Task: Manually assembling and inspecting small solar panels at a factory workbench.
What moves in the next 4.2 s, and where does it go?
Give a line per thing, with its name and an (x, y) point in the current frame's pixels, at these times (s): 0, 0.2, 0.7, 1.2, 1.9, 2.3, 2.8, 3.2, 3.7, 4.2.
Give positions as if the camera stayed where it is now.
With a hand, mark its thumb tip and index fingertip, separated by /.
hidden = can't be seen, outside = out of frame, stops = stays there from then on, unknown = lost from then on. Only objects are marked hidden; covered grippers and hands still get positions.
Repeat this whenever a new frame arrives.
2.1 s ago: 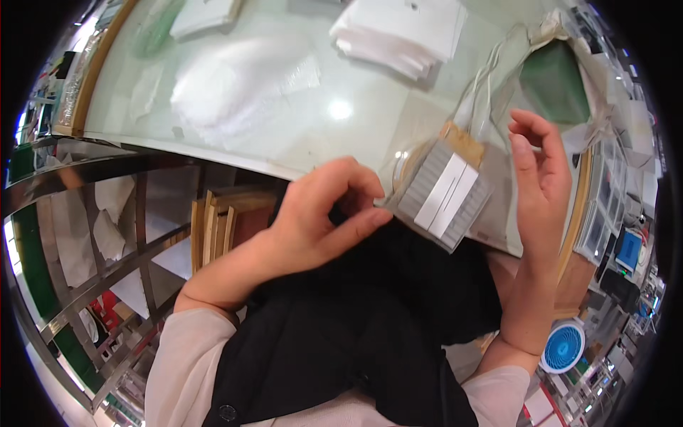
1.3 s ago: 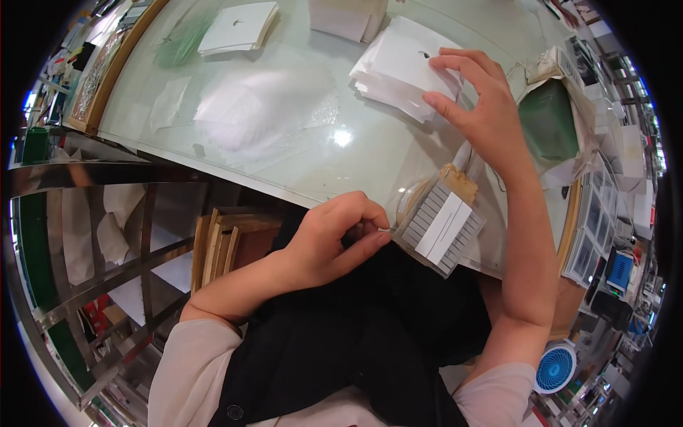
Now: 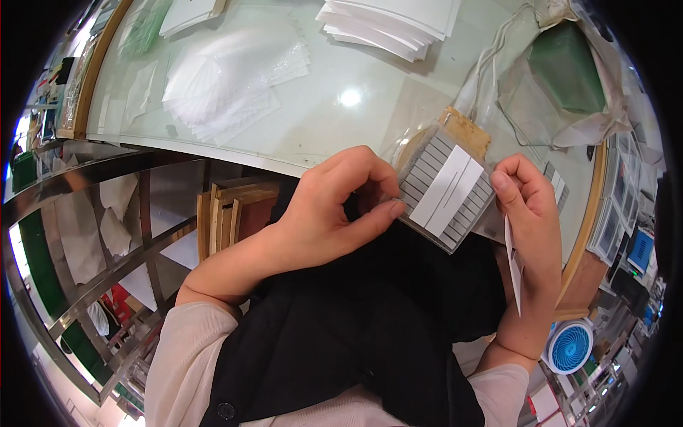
white square backing sheet with hole: (513, 262) (509, 260) (510, 258) (553, 277) (493, 300) (452, 246) (450, 207) (445, 185) (441, 184) (441, 181)
left hand: (388, 207)/(385, 193) (391, 206)/(388, 192) (394, 204)/(390, 192) (371, 296)/(369, 245) (393, 279)/(420, 263) (371, 257)/(376, 238) (383, 231)/(386, 196) (388, 202)/(377, 149) (384, 203)/(385, 171) (368, 191)/(392, 198)
right hand: (497, 172)/(497, 187) (496, 171)/(495, 183) (498, 171)/(495, 183) (619, 237)/(610, 228) (539, 295)/(533, 279) (523, 260)/(520, 252) (528, 207)/(525, 171) (509, 174)/(507, 146) (504, 175)/(501, 163) (511, 184)/(498, 174)

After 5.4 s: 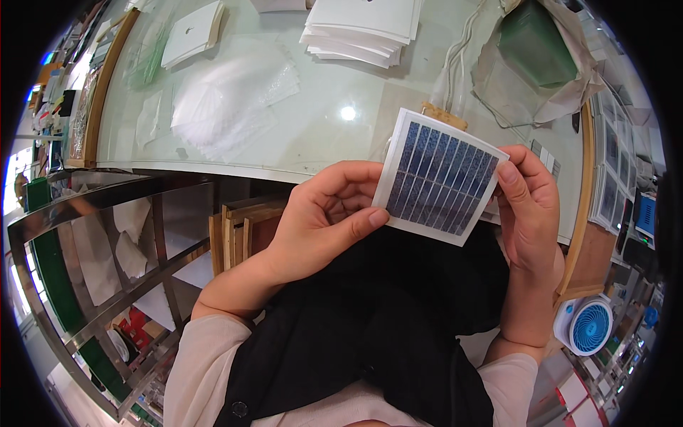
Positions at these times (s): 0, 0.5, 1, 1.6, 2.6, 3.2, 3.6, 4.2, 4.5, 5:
small solar cell panel with clear film: (440, 177) (440, 176) (436, 174) (440, 175) (456, 172) (454, 179) stops
white square backing sheet with hole: (397, 144) (396, 148) (390, 148) (391, 146) (409, 135) (409, 145) stops
left hand: (382, 215)/(389, 169) (387, 217)/(390, 173) (383, 214)/(387, 171) (384, 213)/(387, 172) (384, 207)/(394, 177) (388, 211)/(391, 203) stops
right hand: (506, 163)/(490, 157) (506, 162)/(492, 165) (506, 157)/(488, 160) (509, 155)/(494, 145) (513, 180)/(492, 167) (514, 188)/(491, 168) unknown

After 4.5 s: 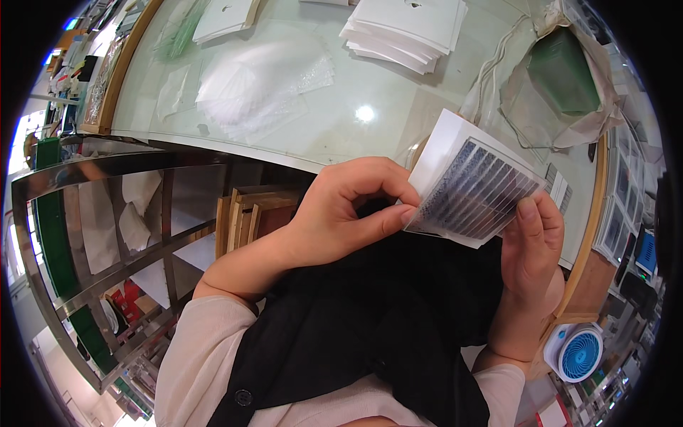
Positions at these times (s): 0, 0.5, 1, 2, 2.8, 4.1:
small solar cell panel with clear film: (476, 190) (477, 190) (476, 191) (467, 192) (466, 192) (488, 196)
white square backing sheet with hole: (438, 149) (439, 149) (439, 153) (437, 166) (434, 164) (446, 253)
left hand: (407, 212)/(411, 207) (406, 211)/(410, 205) (409, 203)/(417, 179) (401, 207)/(428, 179) (405, 205)/(431, 159) (409, 226)/(416, 219)
right hand: (530, 208)/(516, 183) (531, 208)/(514, 183) (530, 210)/(513, 184) (522, 202)/(505, 176) (516, 203)/(500, 172) (540, 211)/(519, 217)

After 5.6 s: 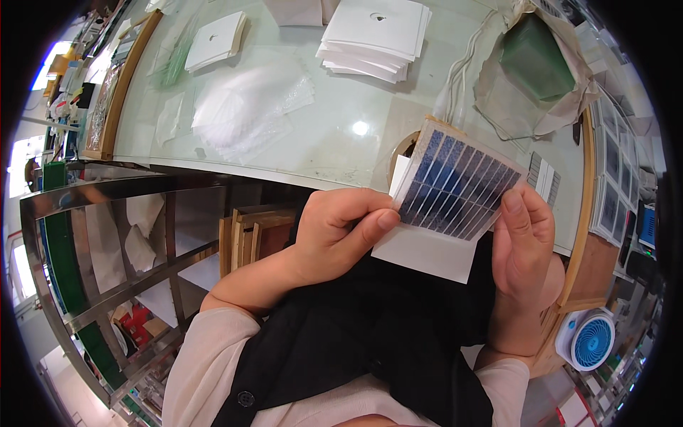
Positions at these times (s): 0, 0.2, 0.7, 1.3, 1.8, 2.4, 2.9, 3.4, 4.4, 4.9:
small solar cell panel with clear film: (459, 183) (461, 183) (462, 184) (466, 186) (465, 182) (508, 154) (486, 195) (428, 251) (416, 291) (383, 339)
white square backing sheet with hole: (425, 250) (428, 252) (428, 253) (435, 250) (434, 251) (344, 204) (259, 130) (296, 134) stops
left hand: (394, 217)/(395, 213) (395, 214)/(395, 212) (395, 213)/(397, 217) (401, 218)/(405, 216) (395, 215)/(409, 213) (290, 218)/(299, 208) (232, 150)/(237, 127) (321, 218)/(320, 190) (350, 291)/(368, 274) (340, 278)/(371, 308)
right hand: (514, 199)/(493, 178) (513, 199)/(492, 171) (515, 202)/(497, 168) (523, 200)/(505, 170) (521, 196)/(506, 168) (559, 176)/(547, 156) (542, 216)/(525, 189) (485, 275)/(475, 247) (471, 301)/(461, 283) (400, 383)/(387, 358)

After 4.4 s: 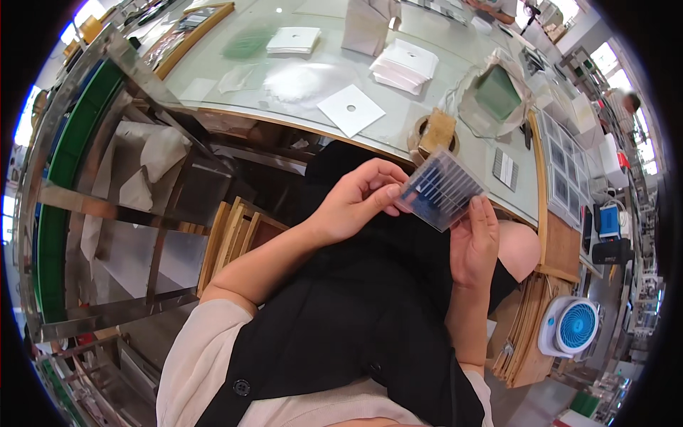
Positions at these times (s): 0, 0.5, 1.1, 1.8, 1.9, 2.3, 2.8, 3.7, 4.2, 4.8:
small solar cell panel with clear film: (441, 190) (421, 234) (429, 152) (436, 106) (438, 104) (438, 106) (439, 103) (470, 138) (485, 162) (494, 173)
clear plastic bottle with white cap: hidden hidden hidden (528, 61) (528, 61) (528, 61) (532, 59) (520, 94) (521, 88) (524, 96)
left hand: (396, 186)/(405, 181) (377, 197)/(399, 228) (378, 137)/(396, 136) (397, 101)/(403, 97) (400, 99)/(407, 95) (400, 100)/(408, 98) (405, 98)/(413, 100) (439, 123)/(448, 131) (457, 147)/(465, 153) (471, 155)/(478, 161)
right hand: (478, 201)/(469, 186) (453, 247)/(435, 228) (548, 143)/(546, 132) (523, 87)/(520, 77) (544, 89)/(541, 80) (536, 91)/(556, 101) (544, 73)/(557, 76) (550, 148)/(532, 119) (559, 150)/(542, 115) (549, 152)/(537, 129)

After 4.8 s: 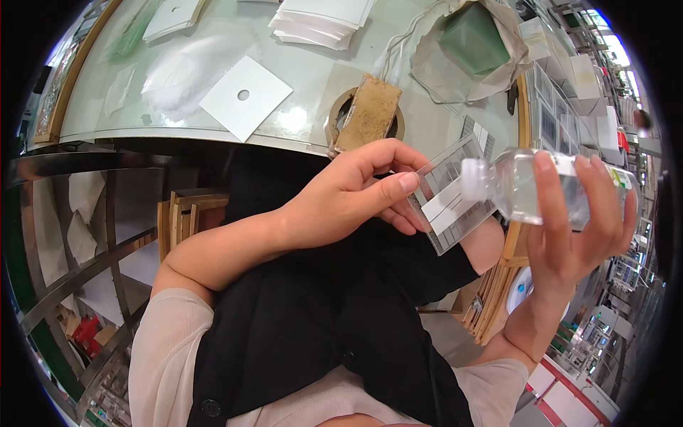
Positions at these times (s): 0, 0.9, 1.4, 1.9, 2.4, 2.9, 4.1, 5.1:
small solar cell panel with clear film: (448, 203) (455, 162) (456, 174) (435, 183) (413, 155) (419, 125) (410, 139) (412, 146)
clear plastic bottle with white cap: (546, 189) (557, 193) (559, 156) (564, 62) (536, 32) stops
left hand: (413, 177)/(429, 171) (404, 149)/(421, 139) (409, 152)/(424, 153) (384, 166)/(401, 161) (356, 145)/(377, 137) (362, 131)/(380, 115) (359, 144)/(377, 122) (363, 147)/(381, 127)
right hand: (547, 177)/(539, 152) (552, 191)/(543, 175) (551, 171)/(574, 137) (555, 53)/(570, 61) (518, 25)/(537, 39) (482, 139)/(476, 117) (463, 131)/(457, 112) (446, 133)/(454, 128)

